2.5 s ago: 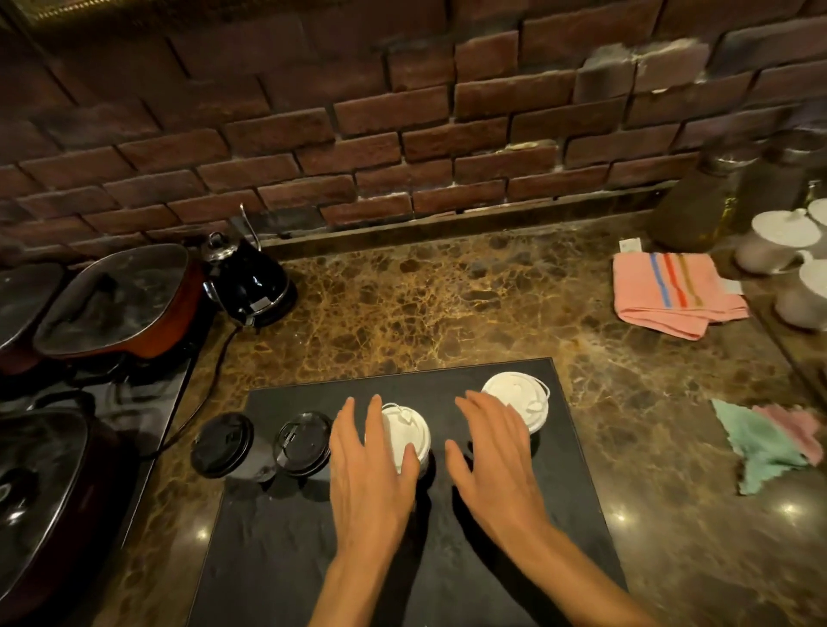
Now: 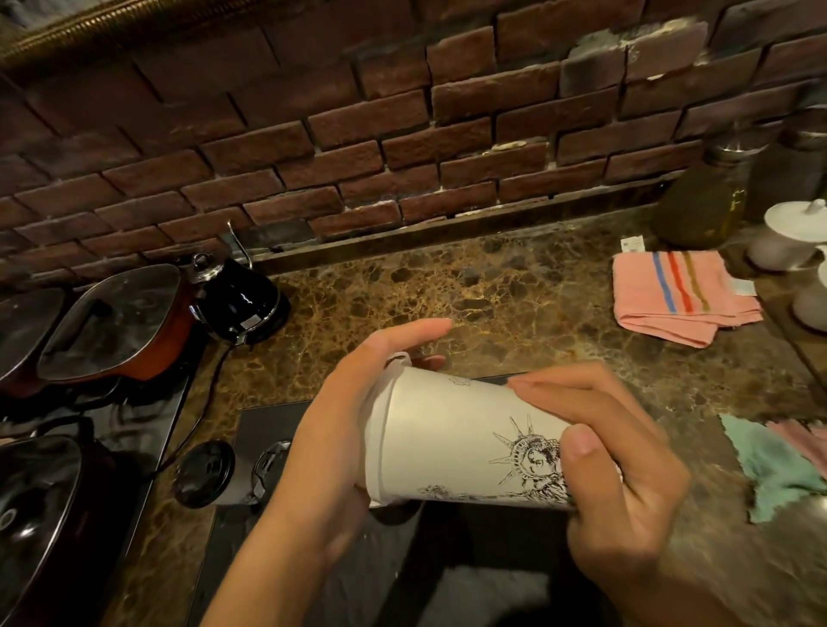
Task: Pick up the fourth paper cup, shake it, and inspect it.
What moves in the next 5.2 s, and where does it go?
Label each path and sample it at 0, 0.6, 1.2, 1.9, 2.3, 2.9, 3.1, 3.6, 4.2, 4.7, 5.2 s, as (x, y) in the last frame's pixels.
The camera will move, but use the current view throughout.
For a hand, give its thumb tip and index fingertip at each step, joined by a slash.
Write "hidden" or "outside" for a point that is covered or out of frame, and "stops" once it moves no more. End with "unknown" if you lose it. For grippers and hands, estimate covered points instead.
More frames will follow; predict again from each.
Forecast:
white-lidded paper cup with Statue of Liberty print: (472, 440) (457, 440) (453, 436) (444, 446) (451, 442) (441, 442) (452, 439) (449, 440) (440, 433) (435, 437) (420, 421)
left hand: (405, 329)/(455, 327) (356, 358)/(394, 329) (369, 371)/(396, 356) (379, 377)/(400, 359) (375, 377)/(397, 362) (370, 380)/(403, 363) (369, 383)/(409, 350) (370, 368)/(407, 352) (356, 377)/(388, 352) (361, 369)/(395, 348) (436, 430)/(357, 321)
right hand: (571, 417)/(518, 386) (561, 383)/(506, 371) (519, 395)/(477, 377) (507, 421)/(468, 403) (513, 416)/(475, 405) (503, 415)/(464, 400) (529, 389)/(478, 395) (526, 395)/(477, 396) (511, 384)/(470, 398) (511, 396)/(466, 398) (469, 409)/(416, 431)

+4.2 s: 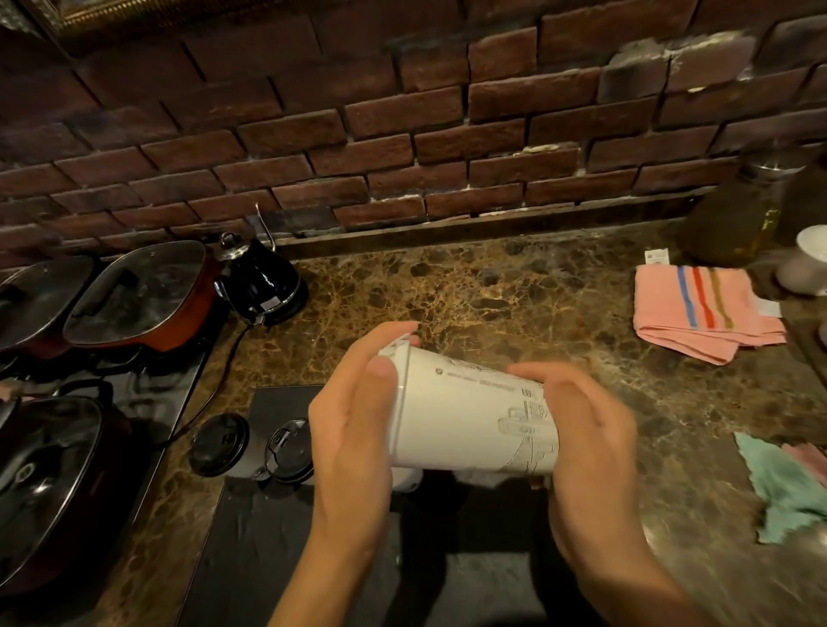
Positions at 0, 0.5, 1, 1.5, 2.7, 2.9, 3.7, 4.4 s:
white-lidded paper cup with Statue of Liberty print: (470, 414) (465, 417) (455, 397) (452, 387) (449, 375) (447, 371) (451, 374) (494, 377)
left hand: (392, 353)/(422, 332) (397, 346)/(430, 329) (480, 401)/(401, 297) (468, 376)/(413, 297) (477, 363)/(407, 287) (473, 367)/(397, 292) (456, 361)/(397, 295) (525, 432)/(459, 330)
right hand: (540, 375)/(499, 384) (540, 385)/(495, 384) (496, 395)/(445, 411) (516, 408)/(441, 405) (501, 396)/(446, 383) (465, 429)/(469, 360) (491, 387)/(460, 367) (526, 358)/(499, 334)

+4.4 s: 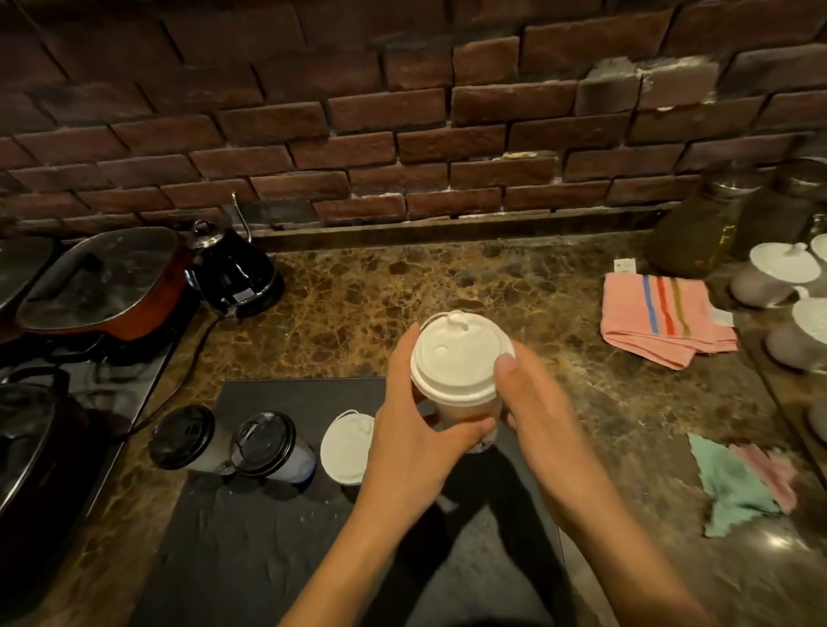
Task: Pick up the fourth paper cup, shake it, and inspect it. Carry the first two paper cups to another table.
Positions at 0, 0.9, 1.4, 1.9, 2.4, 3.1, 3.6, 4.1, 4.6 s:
paper cup with black lid: (194, 442) (194, 442) (194, 442) (194, 442) (194, 442) (189, 448) (196, 437) (162, 437) (17, 531)
paper cup with black lid and blue base: (273, 449) (273, 449) (273, 449) (273, 449) (273, 449) (266, 453) (272, 441) (238, 433) (132, 468)
white-lidded paper cup with Statue of Liberty print: (463, 372) (484, 459) (495, 457) stops
left hand: (490, 426)/(430, 325) (495, 497)/(472, 432) (480, 475)/(460, 410) (275, 499)/(246, 442) (157, 521)/(125, 467) (197, 491)/(167, 444) (217, 460)/(187, 421) (188, 459)/(150, 416) (68, 541)/outside
right hand: (492, 353)/(468, 329) (512, 466)/(495, 434) (516, 476)/(523, 428) (398, 495)/(407, 431) (203, 554)/(227, 489) (239, 505)/(307, 456) (243, 475)/(294, 426) (209, 464)/(265, 410) (85, 538)/(160, 428)

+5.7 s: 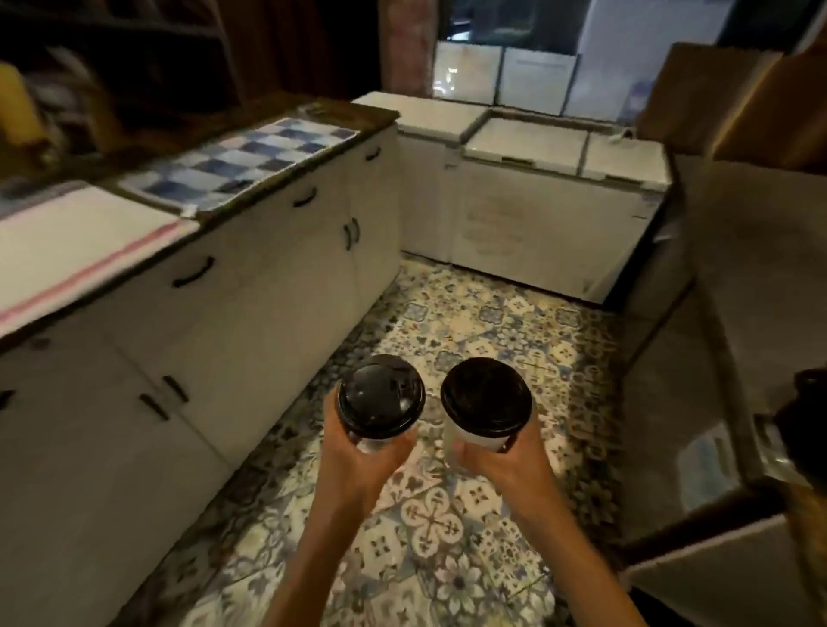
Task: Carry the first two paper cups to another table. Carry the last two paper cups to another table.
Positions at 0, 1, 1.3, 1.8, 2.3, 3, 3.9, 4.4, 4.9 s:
paper cup with black lid: (381, 405) outside outside outside outside outside outside hidden hidden
paper cup with black lid and blue base: (485, 411) (30, 304) outside outside outside outside outside outside hidden
left hand: (423, 432)/(371, 373) outside outside outside outside outside outside (146, 229)/(126, 191) (456, 318)/(479, 267)
right hand: (448, 441)/(489, 371) outside outside outside outside outside outside (193, 237)/(205, 193) (481, 351)/(541, 325)

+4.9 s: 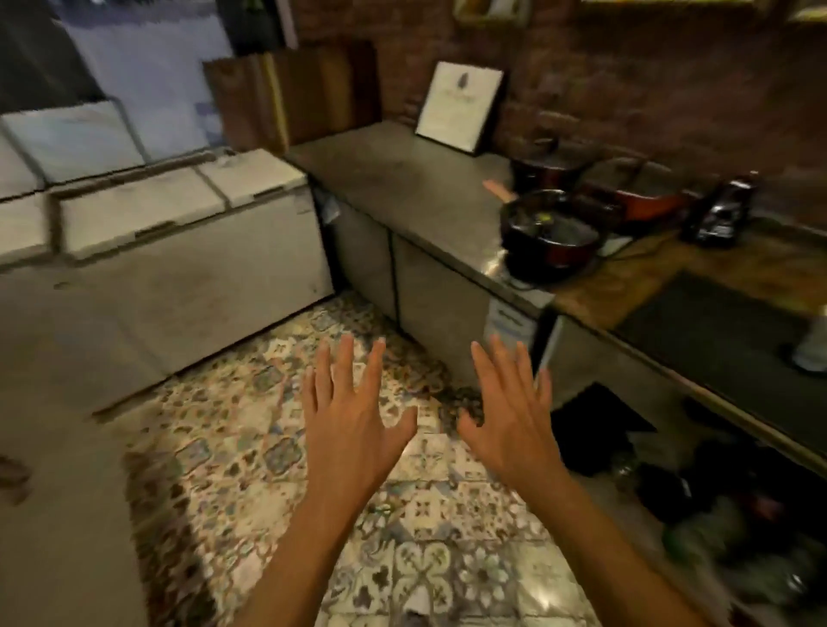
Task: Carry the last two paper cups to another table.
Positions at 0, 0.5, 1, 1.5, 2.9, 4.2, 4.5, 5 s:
paper cup with white lid: (813, 343) (813, 343) (813, 343) (813, 343) outside (397, 440) outside hidden
white-lidded paper cup with Statue of Liberty print: hidden outside outside outside outside (501, 366) (234, 567) outside
left hand: (414, 409)/(378, 346) (666, 336)/(658, 276) outside outside outside (477, 440)/(396, 426) outside unknown
right hand: (458, 410)/(477, 342) (730, 368)/(783, 325) outside outside outside (500, 410)/(501, 336) outside/(211, 529) outside

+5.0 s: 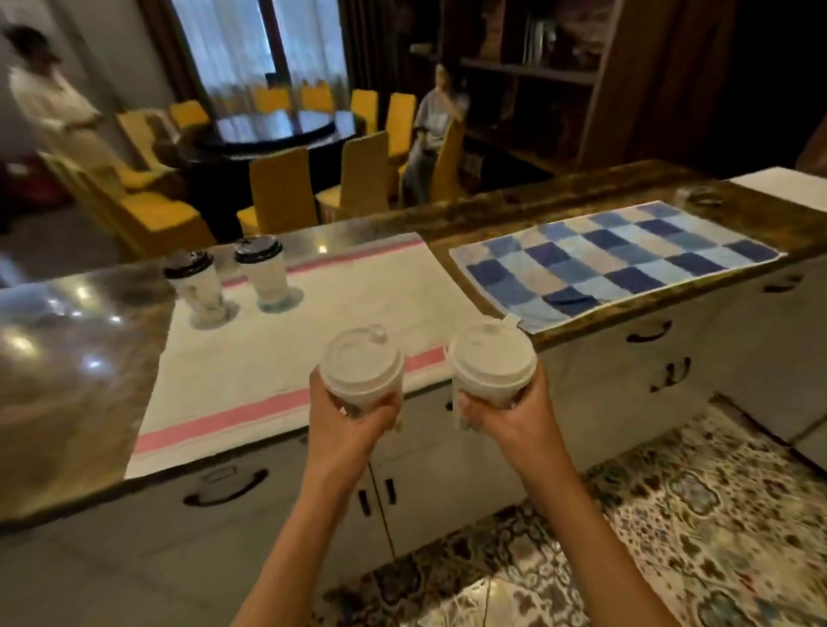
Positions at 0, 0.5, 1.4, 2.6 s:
paper cup with white lid: (363, 374) (334, 288) (329, 241) (334, 243)
white-lidded paper cup with Statue of Liberty print: (490, 370) (435, 278) (395, 234) (401, 235)
left hand: (404, 402)/(352, 357) (362, 302)/(323, 273) (351, 251)/(315, 229) (358, 254)/(318, 231)
right hand: (456, 405)/(502, 343) (412, 301)/(445, 260) (376, 244)/(406, 221) (384, 246)/(413, 223)

